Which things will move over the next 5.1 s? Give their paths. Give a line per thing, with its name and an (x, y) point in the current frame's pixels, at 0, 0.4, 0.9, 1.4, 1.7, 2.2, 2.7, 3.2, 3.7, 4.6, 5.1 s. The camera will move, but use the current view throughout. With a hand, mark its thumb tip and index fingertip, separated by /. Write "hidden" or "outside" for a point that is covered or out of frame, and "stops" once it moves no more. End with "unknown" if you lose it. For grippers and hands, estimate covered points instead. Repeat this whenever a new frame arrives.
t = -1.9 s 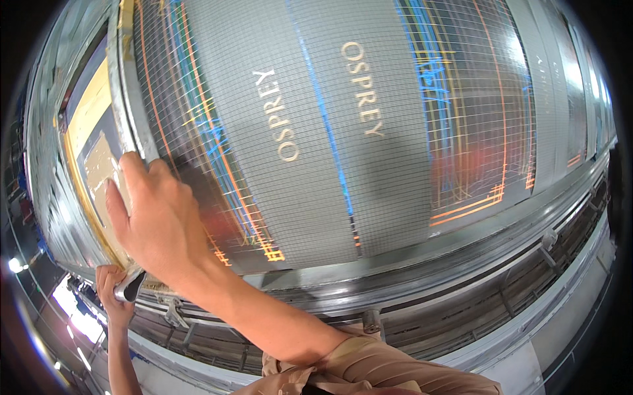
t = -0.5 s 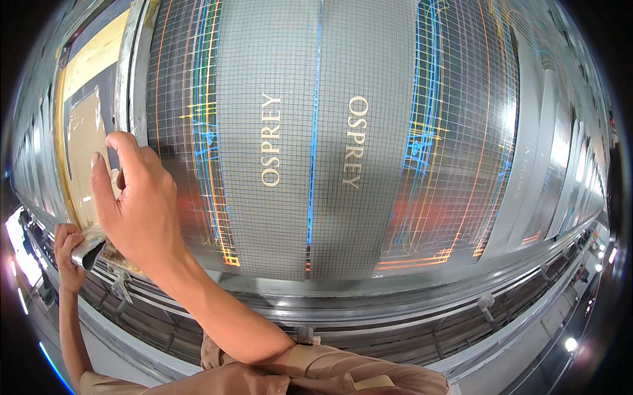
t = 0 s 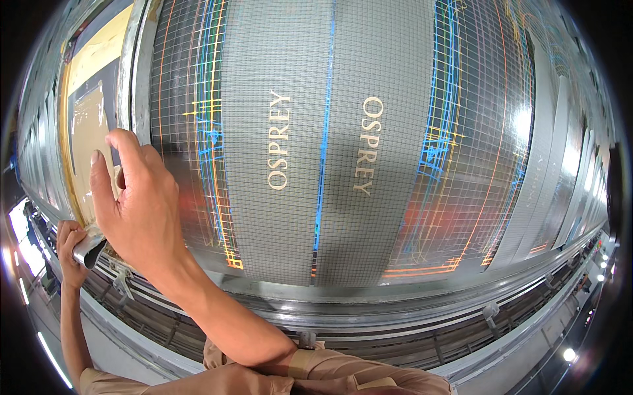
metal screen-printing frame with yellow tape: (97, 117) (107, 119) (136, 121) (104, 129) (104, 129) (104, 129) (104, 129) (104, 129) (104, 129) (136, 111) (127, 114)
metal-handled squeegee: (88, 248) (98, 244) (108, 234) (108, 191) (93, 91) (115, 208) (105, 80) (116, 220) (107, 84) (102, 148) (108, 217)
left hand: (92, 245)/(80, 237) (93, 247)/(84, 235) (98, 218)/(102, 220) (99, 185)/(94, 179) (92, 104)/(89, 93) (110, 200)/(104, 193) (98, 100)/(97, 87) (110, 213)/(105, 206) (102, 100)/(102, 89) (95, 154)/(92, 146) (103, 209)/(95, 203)
right hand: (101, 161)/(115, 138) (109, 154)/(122, 137) (172, 116)/(198, 104) (81, 162)/(86, 132) (94, 103)/(99, 86) (124, 206)/(118, 200) (112, 92)/(117, 80) (125, 220)/(118, 212) (109, 97)/(116, 80) (209, 97)/(236, 106) (192, 92)/(214, 104)

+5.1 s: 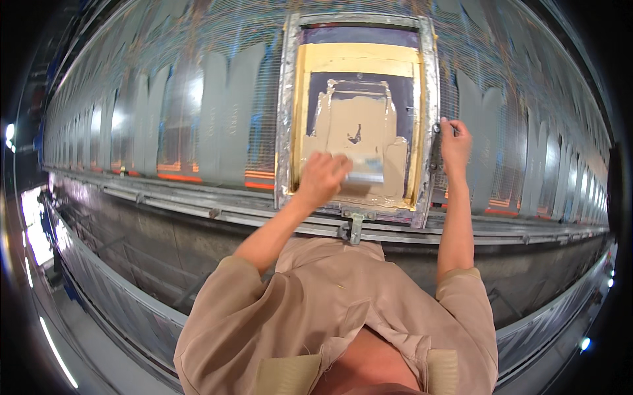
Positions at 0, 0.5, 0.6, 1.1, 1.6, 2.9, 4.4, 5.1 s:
metal screen-printing frame with yellow tape: (358, 112) (354, 117) (361, 118) (363, 117) (364, 117) (364, 117) (368, 116) (241, 111)
metal-handled squeegee: (359, 173) (350, 198) (351, 205) (368, 138) (373, 102) (366, 176) (370, 171) (234, 187)
left hand: (340, 169)/(350, 160) (328, 205)/(340, 194) (330, 206)/(343, 196) (348, 135)/(352, 131) (361, 111)/(362, 103) (349, 176)/(354, 169) (344, 171)/(351, 166) (219, 186)/(223, 179)
right hand: (442, 122)/(442, 129) (433, 126)/(432, 130) (438, 128)/(438, 131) (431, 126)/(435, 128) (383, 116)/(386, 109) (377, 179)/(379, 171) (446, 123)/(447, 131) (312, 102)/(320, 108)

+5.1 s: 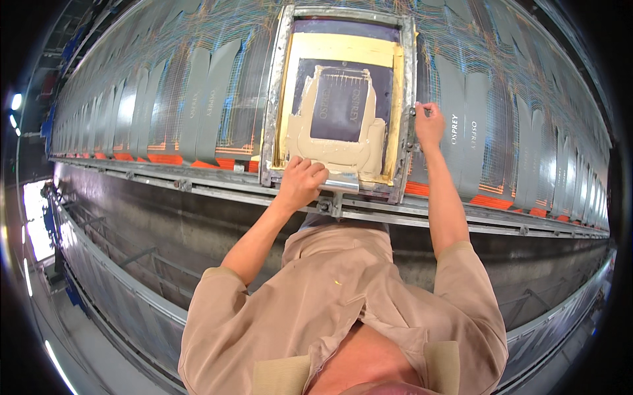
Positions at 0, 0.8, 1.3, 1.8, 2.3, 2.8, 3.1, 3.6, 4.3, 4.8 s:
metal screen-printing frame with yellow tape: (341, 101) (343, 97) (343, 97) (343, 97) (343, 97) (343, 97) (343, 97) (346, 103) (223, 92) (232, 92)
metal-handled squeegee: (336, 183) (350, 72) (348, 133) (353, 77) (348, 126) (353, 72) (350, 109) (349, 146) (206, 147) (214, 119)
left hand: (313, 181)/(324, 173) (339, 80)/(336, 73) (327, 130)/(331, 127) (338, 86)/(337, 81) (330, 128)/(329, 122) (339, 76)/(338, 71) (332, 114)/(334, 107) (327, 149)/(330, 140) (196, 154)/(196, 145) (201, 123)/(203, 113)
right hand: (416, 103)/(420, 110) (360, 83)/(363, 78) (363, 135)/(362, 128) (363, 90)/(363, 84) (361, 133)/(364, 126) (364, 80)/(367, 76) (360, 117)/(362, 111) (422, 103)/(426, 109) (283, 78)/(291, 84) (285, 84)/(295, 88)

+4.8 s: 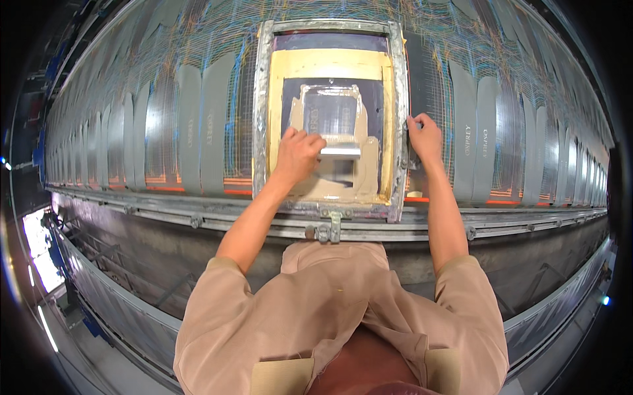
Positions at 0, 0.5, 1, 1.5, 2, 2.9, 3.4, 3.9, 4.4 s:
metal screen-printing frame with yellow tape: (331, 115) (335, 116) (335, 116) (335, 116) (335, 116) (335, 116) (340, 112) (218, 112) (231, 115)
metal-handled squeegee: (336, 152) (339, 86) (341, 142) (342, 96) (342, 127) (339, 169) (339, 171) (211, 172) (218, 159)
left hand: (313, 154)/(322, 144) (327, 96)/(327, 87) (323, 145)/(325, 136) (329, 104)/(329, 98) (324, 131)/(326, 125) (321, 173)/(326, 164) (315, 177)/(321, 166) (200, 177)/(200, 169) (203, 164)/(206, 153)
right hand: (407, 116)/(414, 120) (351, 99)/(351, 90) (354, 147)/(355, 140) (352, 107)/(352, 99) (355, 135)/(354, 125) (346, 176)/(348, 162) (426, 108)/(424, 115) (277, 103)/(284, 108) (289, 111)/(301, 113)

